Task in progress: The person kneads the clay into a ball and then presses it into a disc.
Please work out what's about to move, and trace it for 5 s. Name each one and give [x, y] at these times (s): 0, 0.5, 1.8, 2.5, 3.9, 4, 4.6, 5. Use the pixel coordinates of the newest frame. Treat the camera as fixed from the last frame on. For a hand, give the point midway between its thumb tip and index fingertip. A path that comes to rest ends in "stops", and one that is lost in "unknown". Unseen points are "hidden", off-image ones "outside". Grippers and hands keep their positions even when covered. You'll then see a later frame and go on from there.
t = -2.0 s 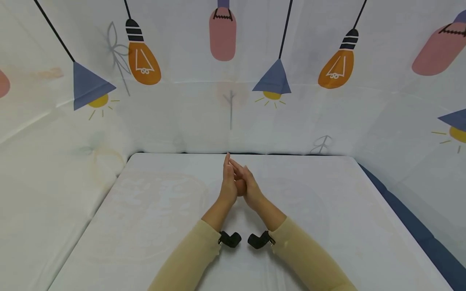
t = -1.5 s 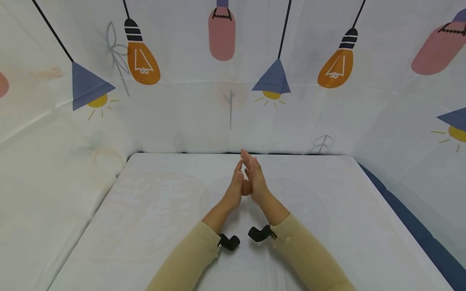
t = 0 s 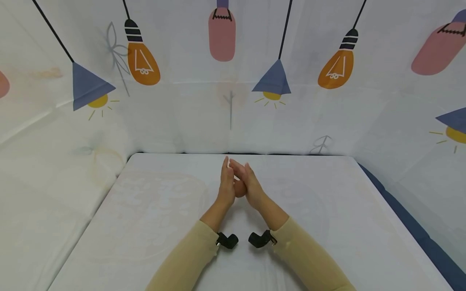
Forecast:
left hand: [229, 162] [241, 165] [240, 164] [238, 164] [237, 164] [235, 162] [227, 160] [238, 164]
right hand: [238, 162] [250, 152] [252, 153] [242, 159] [242, 155] [240, 158] [238, 162] [249, 154]

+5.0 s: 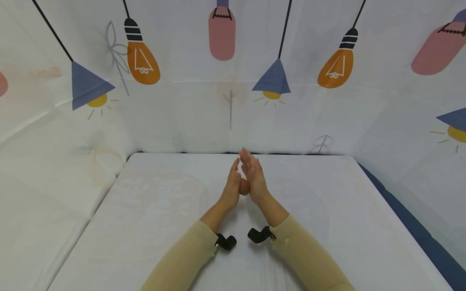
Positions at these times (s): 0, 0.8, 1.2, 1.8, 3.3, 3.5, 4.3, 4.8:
left hand: [238, 164] [238, 161] [235, 160] [238, 166] [229, 159] [231, 162] [239, 166] [233, 159]
right hand: [250, 153] [242, 156] [239, 160] [250, 155] [236, 162] [241, 160] [243, 157] [238, 162]

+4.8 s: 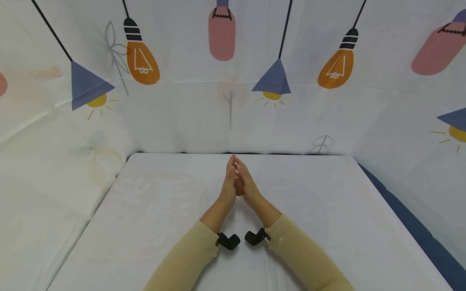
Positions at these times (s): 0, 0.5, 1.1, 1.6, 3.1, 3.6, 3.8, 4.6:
left hand: [233, 160] [229, 162] [241, 168] [235, 163] [243, 169] [230, 162] [229, 162] [241, 170]
right hand: [237, 162] [239, 161] [248, 153] [243, 159] [250, 156] [239, 163] [243, 162] [247, 157]

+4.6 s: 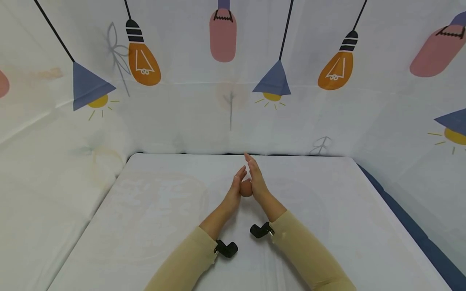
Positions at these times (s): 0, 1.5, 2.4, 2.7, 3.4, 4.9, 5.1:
left hand: [241, 170] [243, 171] [230, 162] [234, 168] [241, 171] stops
right hand: [248, 158] [253, 156] [240, 163] [245, 159] [247, 154] [252, 154] [252, 156]

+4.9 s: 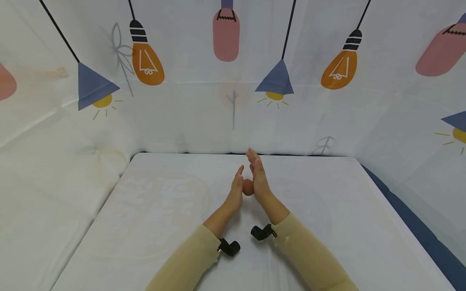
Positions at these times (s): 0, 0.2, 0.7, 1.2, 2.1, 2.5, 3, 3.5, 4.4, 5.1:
right hand: [254, 154] [255, 155] [251, 160] [247, 163] [259, 154] [253, 158] [249, 162] [259, 154] [250, 161] [256, 153]

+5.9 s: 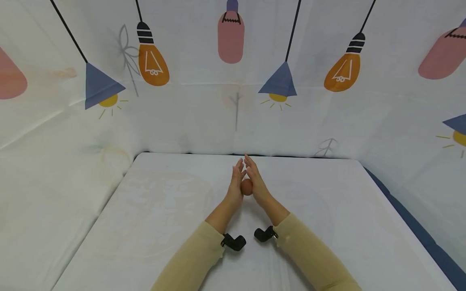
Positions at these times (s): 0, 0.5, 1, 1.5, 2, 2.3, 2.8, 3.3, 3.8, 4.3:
left hand: [239, 162] [240, 164] [246, 165] [239, 162] [245, 164] [247, 167] [235, 161] [237, 165] [245, 168] [235, 161]
right hand: [247, 162] [255, 156] [257, 156] [249, 162] [260, 153] [259, 153] [245, 162] [250, 158] [256, 154] [245, 163]

